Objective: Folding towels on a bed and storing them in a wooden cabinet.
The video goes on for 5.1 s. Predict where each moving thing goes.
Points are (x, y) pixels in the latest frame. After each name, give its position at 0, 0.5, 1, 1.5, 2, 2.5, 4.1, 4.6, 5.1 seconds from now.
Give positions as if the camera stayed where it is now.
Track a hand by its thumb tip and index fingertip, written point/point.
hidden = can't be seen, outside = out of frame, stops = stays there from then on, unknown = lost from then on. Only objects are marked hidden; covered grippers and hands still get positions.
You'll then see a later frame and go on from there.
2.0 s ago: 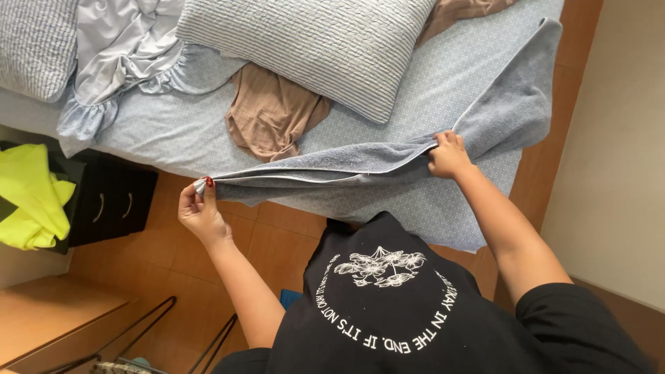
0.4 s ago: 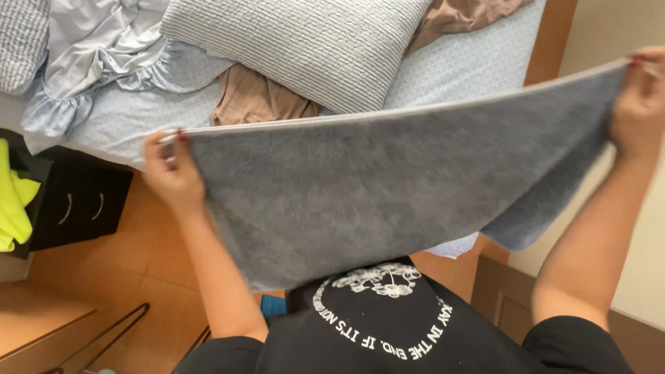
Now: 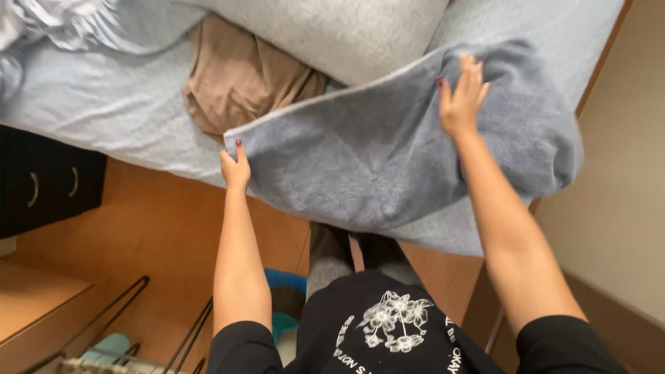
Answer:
blue-gray towel: (400, 140) (413, 137) (425, 143) (441, 144) (444, 144) (446, 169) outside outside outside
left hand: (239, 142)/(233, 149) (259, 193)/(252, 198) (299, 141)/(286, 126) (443, 85)/(451, 61) (440, 79)/(424, 76) (374, 117)/(361, 111) outside outside outside
right hand: (445, 82)/(467, 55) (441, 198)/(463, 203) (411, 217)/(409, 224) (412, 225)/(412, 226) (443, 215)/(437, 215) (419, 258)/(410, 250) unknown

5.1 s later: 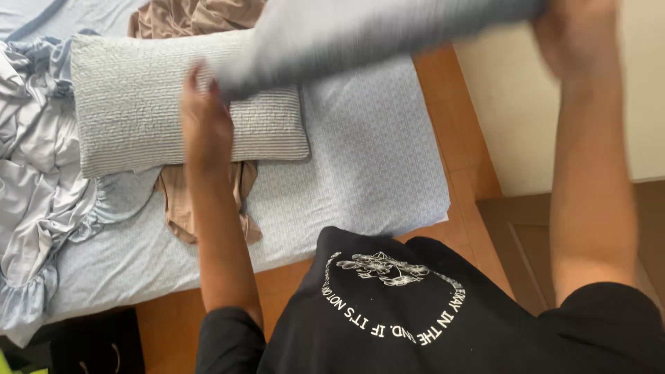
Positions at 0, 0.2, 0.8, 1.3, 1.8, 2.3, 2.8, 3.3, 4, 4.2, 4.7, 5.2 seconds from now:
blue-gray towel: (379, 31) (358, 115) (367, 147) (368, 166) (362, 143) (362, 130) (354, 126) (356, 114) (353, 110) (351, 116) (357, 133) (370, 172)
left hand: (216, 88)/(214, 68) (297, 204)/(287, 194) (320, 247)/(321, 243) (325, 282)/(323, 280) (310, 169)/(301, 169) (322, 114)/(320, 108) (332, 117)/(334, 107) (320, 79)/(309, 72) (336, 97)/(338, 94) (339, 102)/(339, 98) (316, 152)/(314, 151) (291, 214)/(293, 203)
right hand: (513, 47)/(509, 56) (454, 160)/(449, 160) (448, 218)/(443, 219) (446, 260)/(450, 264) (409, 168)/(423, 149) (357, 138)/(360, 121) (358, 106)/(350, 94) (351, 105)/(348, 100) (345, 78)/(343, 71) (346, 86)/(342, 81) (424, 128)/(417, 104) (515, 189)/(491, 178)

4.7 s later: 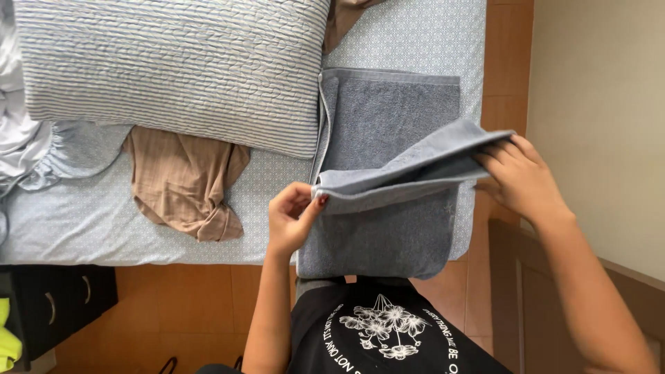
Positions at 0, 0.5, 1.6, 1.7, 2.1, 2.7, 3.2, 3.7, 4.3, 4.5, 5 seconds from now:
blue-gray towel: (387, 182) (391, 295) (401, 342) (397, 308) (401, 193) (386, 153) (377, 154) (381, 155) (385, 155) (386, 153) (374, 152)
left hand: (322, 201)/(320, 198) (255, 358)/(262, 344) (243, 317)/(243, 299) (253, 281)/(257, 265) (298, 148)/(302, 130) (356, 100)/(362, 86) (336, 112)/(319, 95) (348, 97)/(321, 86) (356, 108)/(342, 74) (344, 95)/(343, 74) (345, 95)/(340, 85)
right hand: (480, 194)/(482, 160) outside/(570, 363) outside (587, 346)/(605, 351) (554, 177)/(570, 172) (397, 107)/(408, 74) (384, 121)/(379, 113) (398, 138)/(394, 128) (401, 144)/(396, 134) (400, 144)/(394, 134) (377, 113)/(372, 101)

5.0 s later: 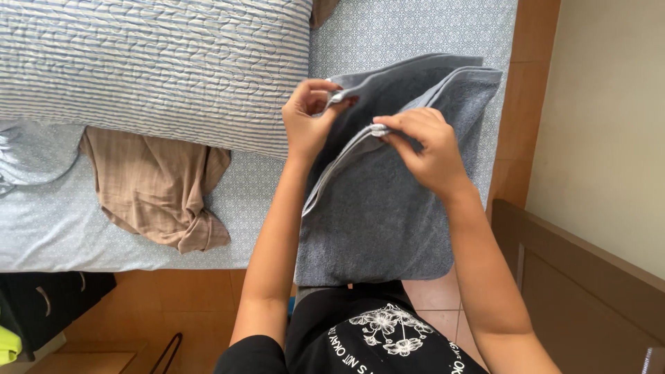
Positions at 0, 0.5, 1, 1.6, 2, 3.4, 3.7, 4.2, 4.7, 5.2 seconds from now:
blue-gray towel: (379, 182) (388, 211) (393, 236) (387, 215) (374, 209) (379, 200) (384, 184) (380, 186) (376, 186) (381, 210)
left hand: (342, 98)/(336, 85) (353, 131)/(361, 129) (356, 183)/(357, 172) (322, 210)/(327, 195) (294, 214)/(300, 204) (285, 138)/(254, 115) (312, 237)/(286, 222) (316, 280)/(309, 271) (318, 297)/(308, 284) (305, 313)/(305, 309)
right hand: (384, 138)/(377, 124) (371, 147)/(378, 133) (382, 177)/(397, 137) (454, 112)/(462, 94) (400, 125)/(418, 98) (509, 120)/(527, 108) (445, 229)/(468, 223) (425, 275)/(441, 259) (421, 299)/(430, 283) (432, 325)/(430, 311)

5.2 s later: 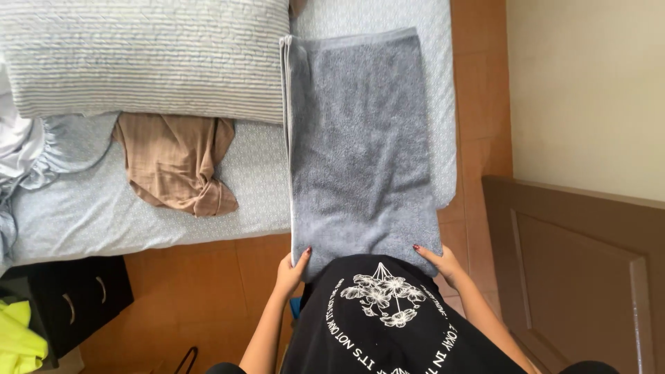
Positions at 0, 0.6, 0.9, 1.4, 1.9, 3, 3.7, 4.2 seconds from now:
blue-gray towel: (361, 151) (410, 40) (399, 101) (371, 135) (376, 141) (372, 141) (374, 146) (369, 119)
left hand: (308, 250)/(309, 254) outside (260, 144)/(263, 143) (311, 213)/(298, 202) (343, 207)/(335, 192) (314, 222)/(312, 213) (310, 251)/(311, 254) (298, 143)/(290, 145)
right hand: (419, 249)/(419, 245) outside (529, 124)/(528, 109) (437, 206)/(447, 199) (435, 197)/(441, 191) (444, 208)/(439, 197) (437, 246)/(436, 241) (428, 155)/(435, 161)

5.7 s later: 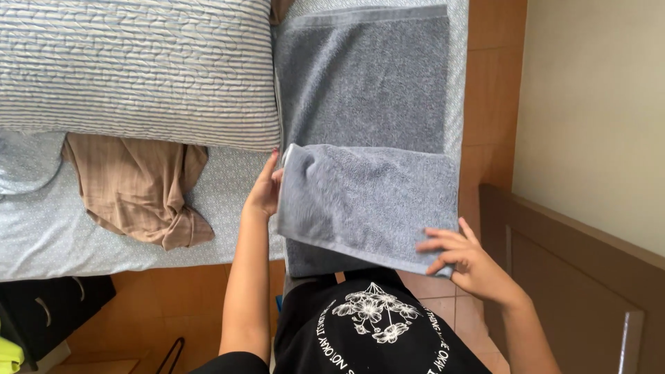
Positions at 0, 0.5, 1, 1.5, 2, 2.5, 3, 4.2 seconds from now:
blue-gray towel: (369, 156) (370, 179) (369, 182) (369, 200) (370, 201) (366, 196) (392, 172) (377, 189)
left hand: (271, 153)/(302, 164) (285, 215)/(292, 203) (304, 253)/(308, 249) (300, 274)/(304, 278) (309, 275)/(298, 273) (306, 285)/(307, 279) (273, 174)/(270, 163) (305, 283)/(302, 284)
right hand: (457, 272)/(432, 275) (452, 281)/(451, 274) (439, 261)/(446, 248) (438, 275)/(440, 263) (429, 264)/(426, 254) (431, 275)/(429, 262) (549, 170)/(530, 155) (442, 282)/(441, 272)

